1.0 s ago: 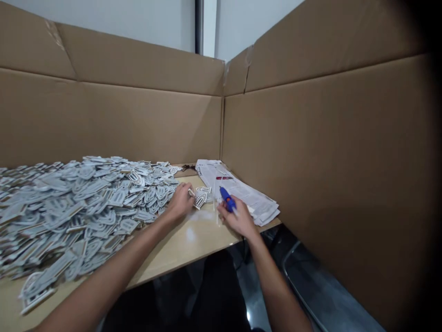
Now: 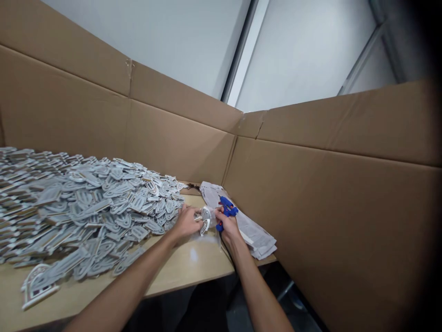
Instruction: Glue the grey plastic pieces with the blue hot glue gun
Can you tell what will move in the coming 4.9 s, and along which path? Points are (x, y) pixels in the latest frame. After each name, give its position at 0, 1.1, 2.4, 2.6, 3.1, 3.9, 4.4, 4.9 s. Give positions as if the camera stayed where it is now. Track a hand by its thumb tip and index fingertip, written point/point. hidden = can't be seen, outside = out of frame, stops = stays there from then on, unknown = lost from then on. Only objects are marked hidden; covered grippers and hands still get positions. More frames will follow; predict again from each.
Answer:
blue hot glue gun: (227, 207) (227, 220) (235, 223) (236, 223) (231, 223) (229, 220) (223, 228) (224, 228)
grey arched plastic piece: (205, 219) (204, 259) (206, 219) (207, 219) (213, 223) (206, 216) stops
left hand: (202, 220)/(203, 216) (204, 235)/(206, 232) (216, 219)/(212, 218) (218, 222)/(215, 219) (221, 224)/(219, 222) (214, 216)/(212, 219) (211, 228)/(213, 222) (209, 228)/(214, 215)
right hand: (214, 210)/(220, 212) (219, 226)/(220, 226) (225, 227)/(225, 230) (224, 226)/(226, 230) (220, 227)/(223, 230) (221, 222)/(220, 228) (219, 234)/(217, 236) (219, 232)/(219, 236)

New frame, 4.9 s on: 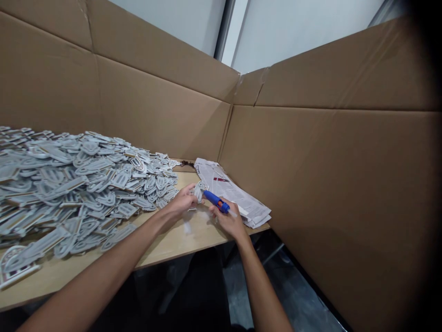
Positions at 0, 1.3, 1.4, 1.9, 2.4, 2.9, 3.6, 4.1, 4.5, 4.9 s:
blue hot glue gun: (216, 202) (219, 197) (219, 196) (228, 194) (219, 201) (219, 201) (216, 202) (208, 203) (222, 197) (240, 192)
grey arched plastic piece: (198, 194) (203, 195) (204, 195) (200, 195) (199, 194) (200, 193) (198, 194) (198, 191) (200, 195) (212, 207)
left hand: (201, 203)/(206, 190) (208, 197)/(208, 189) (208, 197)/(208, 190) (210, 199)/(202, 198) (208, 196)/(202, 190) (207, 198)/(202, 191) (205, 197)/(200, 191) (204, 197)/(200, 193) (207, 194)/(202, 194) (215, 208)/(212, 211)

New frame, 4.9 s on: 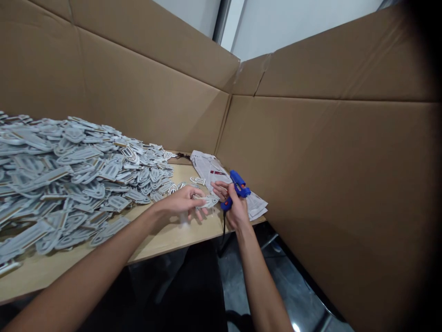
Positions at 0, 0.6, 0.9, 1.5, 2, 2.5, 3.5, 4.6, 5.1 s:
blue hot glue gun: (238, 185) (240, 185) (229, 187) (227, 191) (217, 196) (218, 196) (211, 200) (229, 184) (231, 187)
grey arched plastic piece: (209, 200) (207, 198) (204, 190) (200, 189) (197, 192) (197, 191) (197, 191) (200, 218) (199, 188)
left hand: (212, 201)/(209, 205) (211, 198)/(206, 202) (208, 191)/(205, 191) (205, 185)/(199, 188) (202, 188)/(202, 190) (202, 189)/(202, 193) (203, 189)/(196, 197) (210, 215)/(197, 221) (202, 187)/(199, 189)
right hand: (231, 184)/(224, 184) (230, 183)/(224, 189) (220, 188)/(216, 193) (219, 193)/(219, 199) (210, 200)/(214, 206) (210, 201)/(216, 208) (205, 207)/(211, 209) (223, 185)/(212, 193) (220, 189)/(218, 193)

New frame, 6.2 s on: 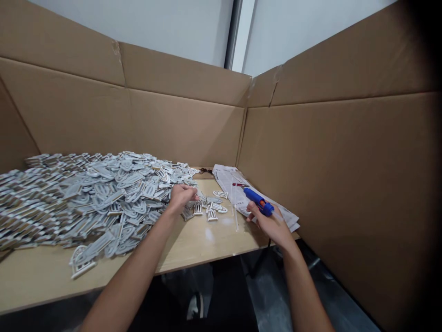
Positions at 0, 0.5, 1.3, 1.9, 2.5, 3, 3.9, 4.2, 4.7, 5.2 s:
blue hot glue gun: (258, 201) (250, 205) (236, 210) (246, 204) (244, 205) (243, 203) (242, 204) (237, 204) (246, 203) (240, 207)
grey arched plastic piece: (198, 208) (198, 208) (211, 199) (221, 202) (217, 202) (221, 204) (229, 209) (226, 210) (221, 201) (220, 200)
left hand: (199, 189)/(196, 190) (203, 197)/(200, 196) (213, 194)/(210, 196) (230, 209)/(224, 204) (227, 205)/(221, 201) (234, 211)/(229, 206) (230, 218)/(235, 210) (230, 218)/(236, 210) (228, 202)/(226, 202) (224, 206)/(227, 197)
right hand: (249, 202)/(251, 212) (242, 207)/(246, 217) (234, 220)/(235, 215) (236, 207)/(236, 206) (236, 207)/(236, 208) (235, 205)/(235, 205) (237, 210)/(240, 210) (234, 212)/(236, 212) (237, 206)/(242, 211) (231, 212)/(237, 217)

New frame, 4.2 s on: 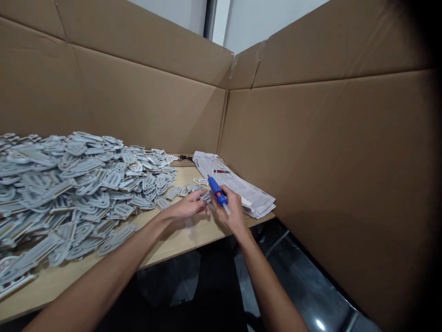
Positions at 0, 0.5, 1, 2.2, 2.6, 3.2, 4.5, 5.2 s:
blue hot glue gun: (217, 191) (226, 189) (220, 193) (218, 194) (213, 199) (227, 186) (238, 185) (224, 193)
grey arched plastic piece: (206, 197) (200, 189) (199, 187) (201, 186) (201, 188) (207, 192) (211, 196) (199, 189)
left hand: (210, 205)/(216, 197) (208, 189)/(206, 189) (204, 194)/(207, 184) (204, 191)/(209, 186) (203, 191)/(205, 189) (210, 195)/(207, 193) (214, 198)/(210, 199) (203, 184)/(199, 187)
right hand: (214, 199)/(216, 199) (217, 192)/(222, 197) (211, 199)/(217, 204) (210, 199)/(216, 204) (206, 205)/(212, 207) (218, 189)/(220, 192) (230, 181)/(222, 187) (217, 199)/(221, 204)

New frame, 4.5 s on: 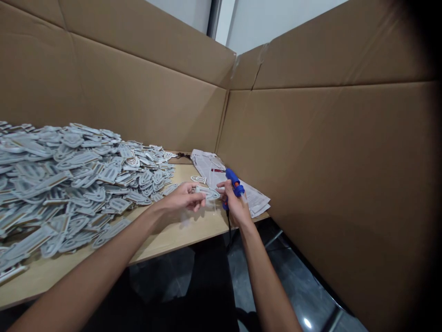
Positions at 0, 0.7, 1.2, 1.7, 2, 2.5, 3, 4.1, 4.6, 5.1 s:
blue hot glue gun: (234, 184) (221, 191) (219, 191) (220, 191) (219, 192) (216, 194) (213, 193) (213, 188) (237, 180) (231, 182)
grey arched plastic piece: (208, 194) (196, 186) (196, 189) (196, 189) (196, 188) (196, 189) (195, 188) (197, 190) (202, 205) (204, 213)
left hand: (210, 196)/(206, 196) (200, 181)/(196, 184) (202, 185)/(196, 191) (201, 186)/(199, 191) (201, 186)/(197, 192) (200, 186)/(196, 194) (200, 186)/(198, 194) (201, 185)/(191, 194) (209, 204)/(203, 211) (212, 212)/(199, 218)
right hand: (227, 180)/(219, 185) (213, 196)/(217, 202) (211, 196)/(218, 203) (211, 196)/(219, 204) (210, 197)/(217, 206) (206, 198)/(218, 204) (204, 198)/(208, 202) (213, 196)/(214, 195) (229, 181)/(219, 190) (222, 183)/(213, 192)

